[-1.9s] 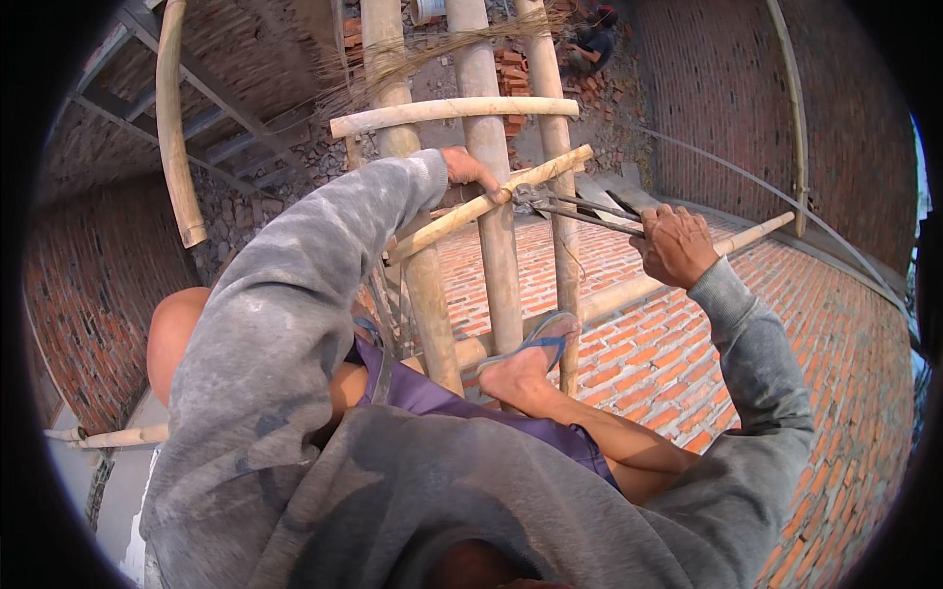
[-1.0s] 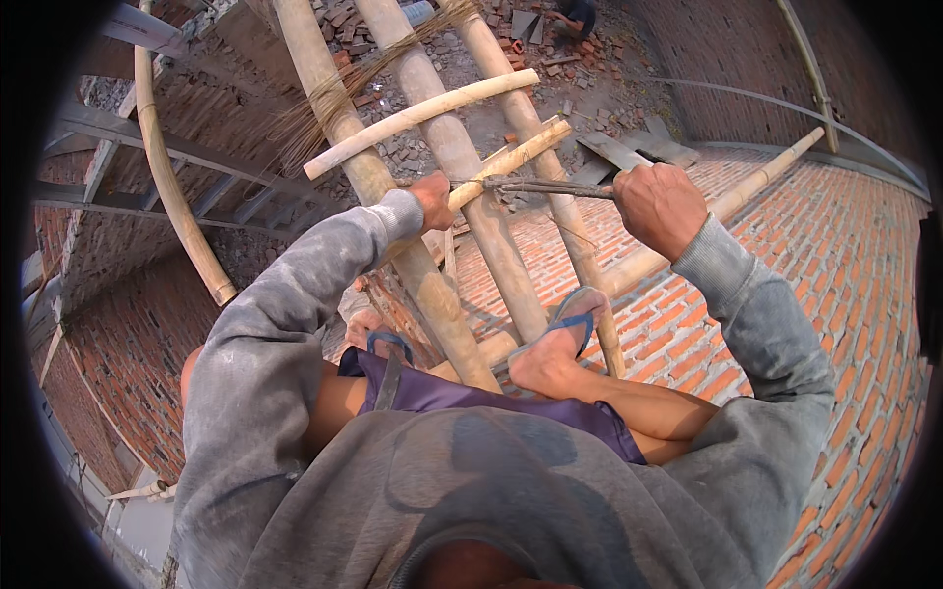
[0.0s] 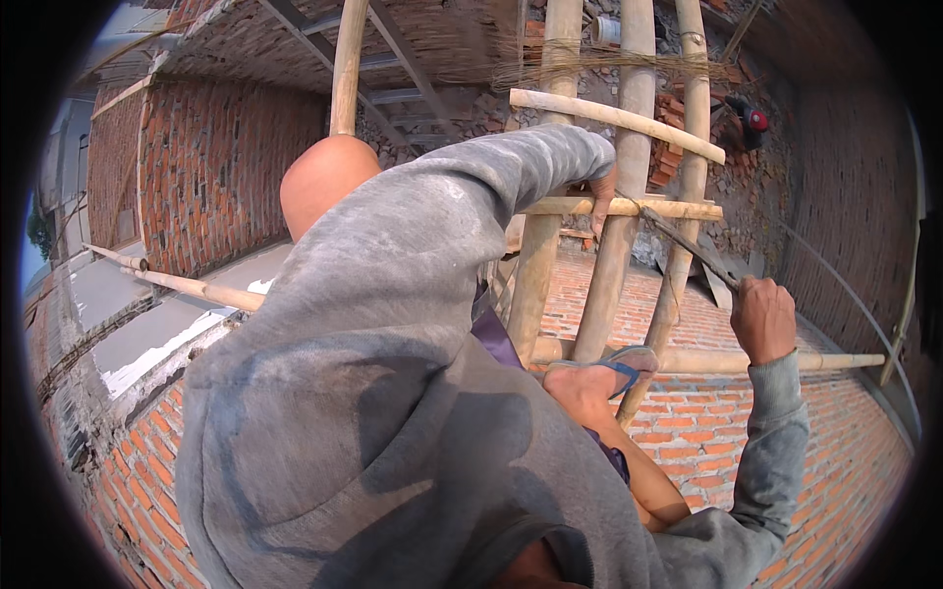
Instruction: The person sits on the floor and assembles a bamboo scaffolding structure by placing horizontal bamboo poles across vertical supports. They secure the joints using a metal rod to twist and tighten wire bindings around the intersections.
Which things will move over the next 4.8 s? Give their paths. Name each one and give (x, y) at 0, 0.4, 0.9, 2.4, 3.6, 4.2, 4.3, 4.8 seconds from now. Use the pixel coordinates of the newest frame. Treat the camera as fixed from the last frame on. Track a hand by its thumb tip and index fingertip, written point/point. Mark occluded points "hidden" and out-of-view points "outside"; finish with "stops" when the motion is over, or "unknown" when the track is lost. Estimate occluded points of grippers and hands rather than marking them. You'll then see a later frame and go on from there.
long metal pincers: (693, 247) (694, 241) (688, 247) (754, 355) (718, 247) (735, 175) stops
twisted wire binding: (634, 203) (660, 228) (657, 223) (663, 226) (633, 207) stops
left hand: (591, 235)/(585, 212) (579, 219)/(568, 200) (578, 221)/(566, 199) (574, 216)/(560, 192) (573, 225)/(560, 200) (574, 218)/(568, 188) (577, 220)/(568, 195) (595, 155)/(577, 144)
right hand: (746, 291)/(750, 300) (739, 273)/(739, 272) (725, 281)/(727, 272) (764, 400)/(762, 394) (716, 285)/(721, 296) (706, 185)/(718, 199) (706, 192)/(715, 205) (711, 195)/(709, 203)

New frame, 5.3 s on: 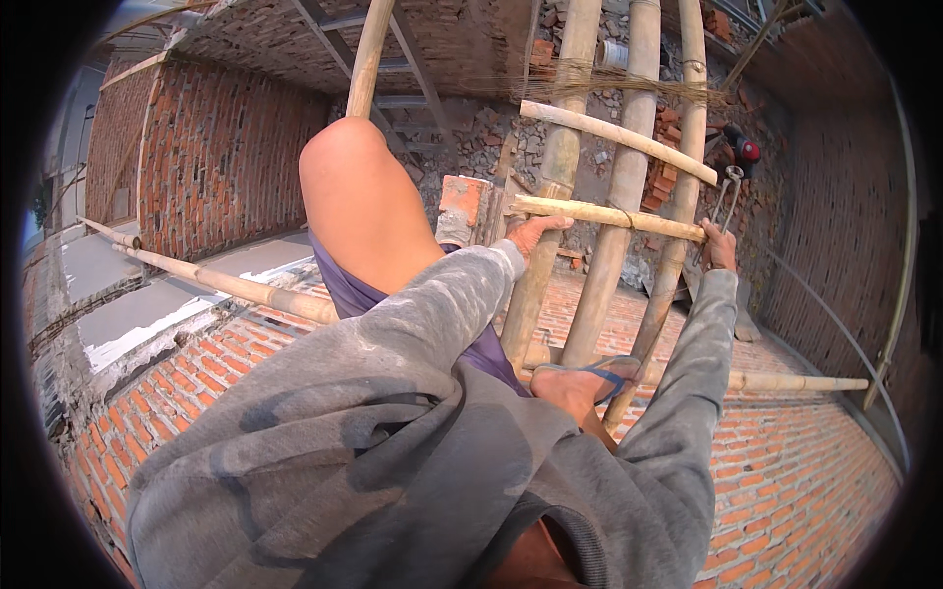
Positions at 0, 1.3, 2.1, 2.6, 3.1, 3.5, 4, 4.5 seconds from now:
long metal pincers: (725, 203) (716, 200) (519, 199) (613, 214) (751, 287) hidden hidden hidden
yellowish split bamboo slat: (613, 216) (612, 217) (597, 212) (588, 209) (609, 207) stops
left hand: (568, 224)/(561, 222) (556, 206)/(558, 207) (556, 206)/(556, 202) (553, 204)/(556, 204) (547, 189)/(547, 194) (538, 183)/(539, 188) (543, 185)/(544, 188) (552, 190)/(549, 194)
right hand: (704, 218)/(702, 223) (742, 265)/(751, 229) (543, 173)/(551, 175) (667, 247)/(636, 206) (742, 293)/(739, 298) (697, 289)/(693, 292) (699, 279)/(692, 279) (694, 288)/(696, 297)

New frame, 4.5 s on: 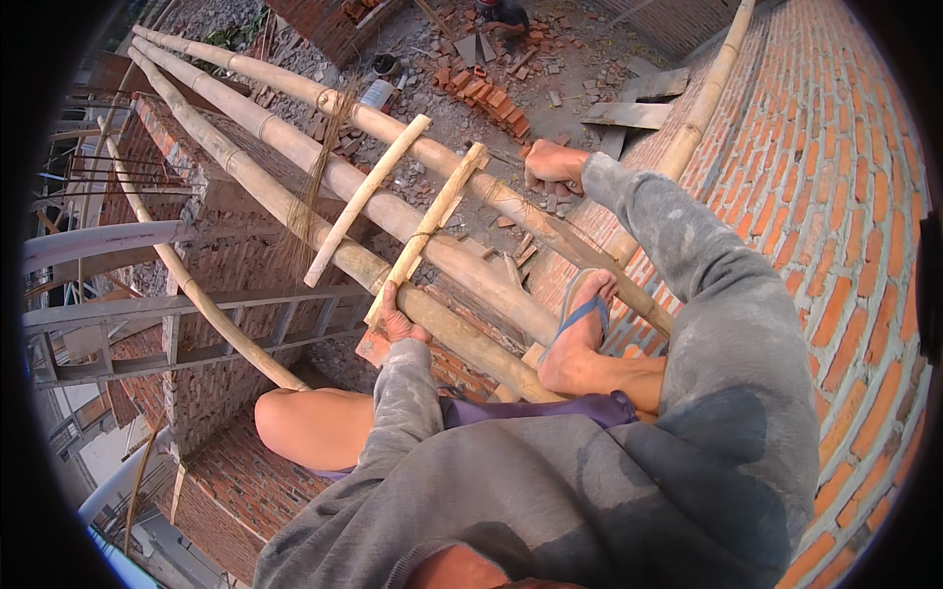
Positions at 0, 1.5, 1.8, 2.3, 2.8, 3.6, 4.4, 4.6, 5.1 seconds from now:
long metal pincers: hidden (474, 209) (479, 206) (500, 241) (500, 224) (499, 248) (500, 201) (518, 208) (501, 233)
twisted wire binding: (423, 236) (427, 230) (430, 229) (424, 235) (430, 230) (421, 236) (428, 231) (440, 225) (429, 231)
left hand: (389, 282)/(399, 279) (407, 273)/(416, 265) stops
right hand: (533, 176)/(542, 177) (545, 172)/(483, 164) (549, 164)/(501, 158) (552, 264)/(546, 242) (568, 250)/(558, 213) (553, 293)/(561, 265) (555, 174)/(539, 140) (577, 195)/(590, 176) (574, 261)/(562, 230)

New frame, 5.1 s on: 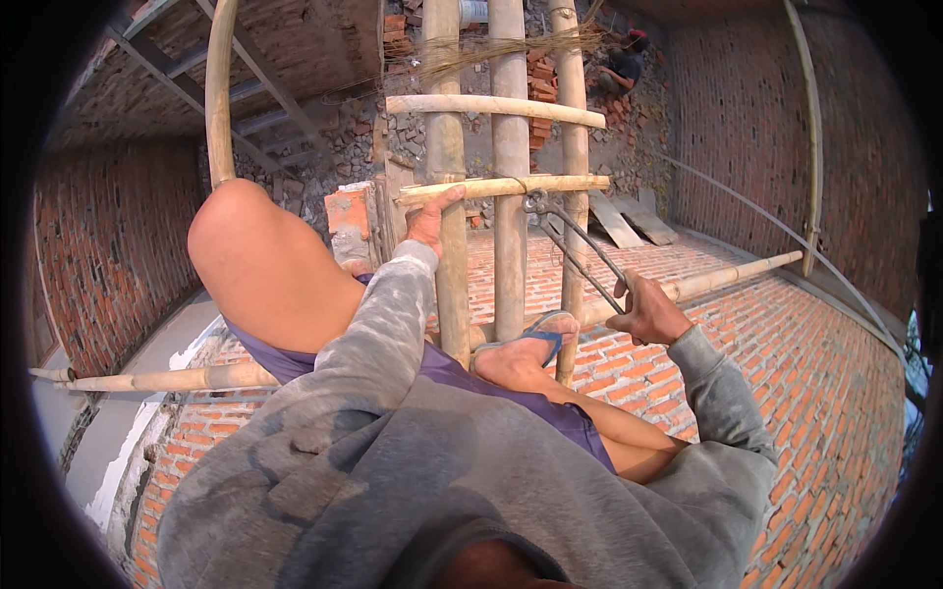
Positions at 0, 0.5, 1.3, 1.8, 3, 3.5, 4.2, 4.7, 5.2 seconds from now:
long metal pincers: (581, 252) (593, 232) (597, 238) (603, 234) (596, 238) (585, 248) (590, 234) (579, 241) (577, 244)
left hand: (458, 191)/(457, 189) (460, 191)/(462, 190) (460, 193)/(461, 191) (461, 191)/(460, 192) (461, 191)/(460, 192) (460, 193)/(461, 191) (476, 215)/(427, 222) (589, 248)/(590, 224) (605, 232)/(616, 227)
right hand: (613, 318)/(621, 293) (642, 285)/(654, 270) (659, 279)/(663, 251) (662, 274)/(674, 232) (641, 278)/(660, 274) (613, 304)/(633, 300) (633, 281)/(652, 283) (628, 302)/(632, 304) (621, 306)/(625, 306)

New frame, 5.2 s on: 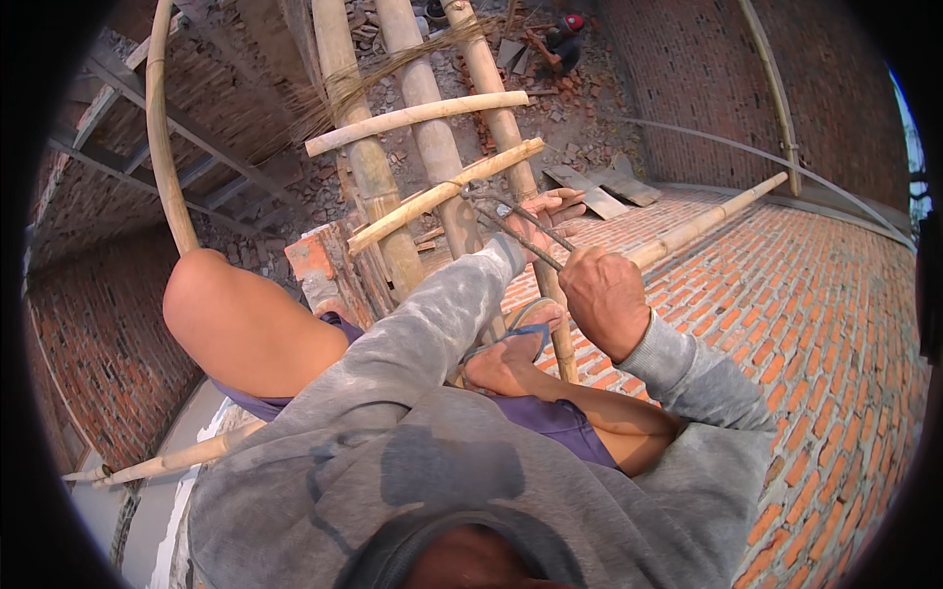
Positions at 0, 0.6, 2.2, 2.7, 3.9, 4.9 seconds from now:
long metal pincers: (522, 227) (520, 224) (515, 259) (516, 258) (557, 199) (769, 290)
thin length of tie wire: hidden hidden hidden hidden (492, 193) (435, 91)
left hand: (557, 206)/(569, 199) (417, 232)/(412, 237) (402, 215)/(404, 212) (398, 208)/(404, 206) (482, 197)/(478, 181) (409, 83)/(423, 87)
right hand: (586, 277)/(591, 276) (575, 266)/(594, 267) (574, 299)/(572, 304) (558, 312)/(559, 308) (584, 275)/(580, 244) (807, 318)/(803, 283)

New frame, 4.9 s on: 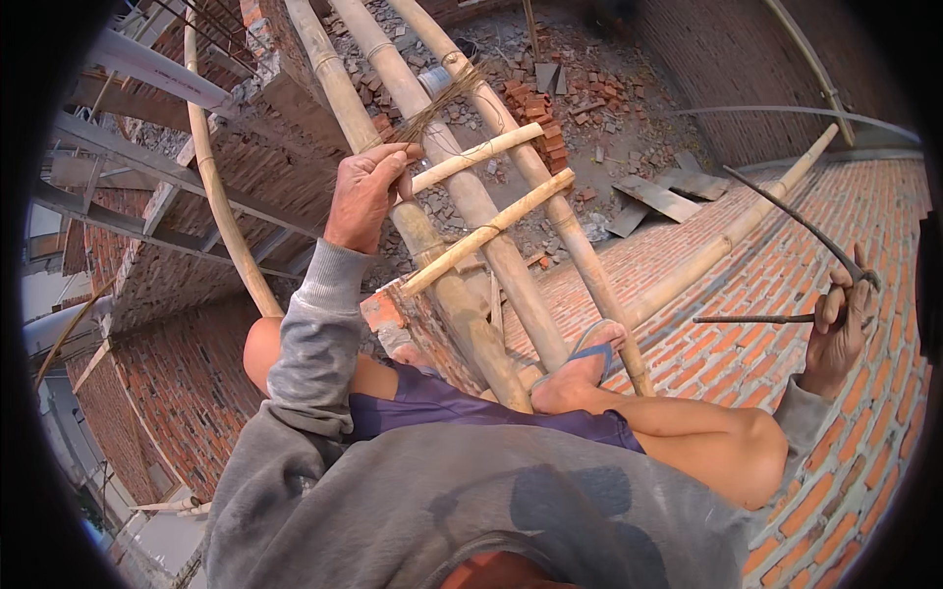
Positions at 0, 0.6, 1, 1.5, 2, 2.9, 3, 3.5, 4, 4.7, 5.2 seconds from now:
long metal pincers: (803, 268) (643, 301) (627, 294) (632, 303) (632, 303) (632, 303) (632, 303) (632, 303) hidden hidden hidden
thin length of tie wire: (430, 150) (484, 106) (576, 157) (696, 264) (656, 244) (578, 272) (557, 285) (496, 187) (460, 209) (455, 233) (448, 253)
left hand: (404, 151)/(422, 149) (462, 116)/(478, 112) (563, 160)/(569, 163) (639, 233)/(644, 228) (547, 182)/(557, 176) (426, 252)/(437, 246) (426, 251)/(437, 247) (430, 253)/(439, 249) (429, 253)/(444, 245) (432, 250)/(447, 249) (435, 246)/(445, 253)
right hand: (865, 289)/(855, 247) (642, 315)/(648, 308) (631, 323)/(646, 308) (729, 271)/(734, 225) (673, 226)/(667, 233) (605, 272)/(601, 277) (597, 286)/(594, 292) (518, 181)/(514, 180) (466, 213)/(470, 210) (470, 222)/(473, 210) (452, 292)/(456, 285)

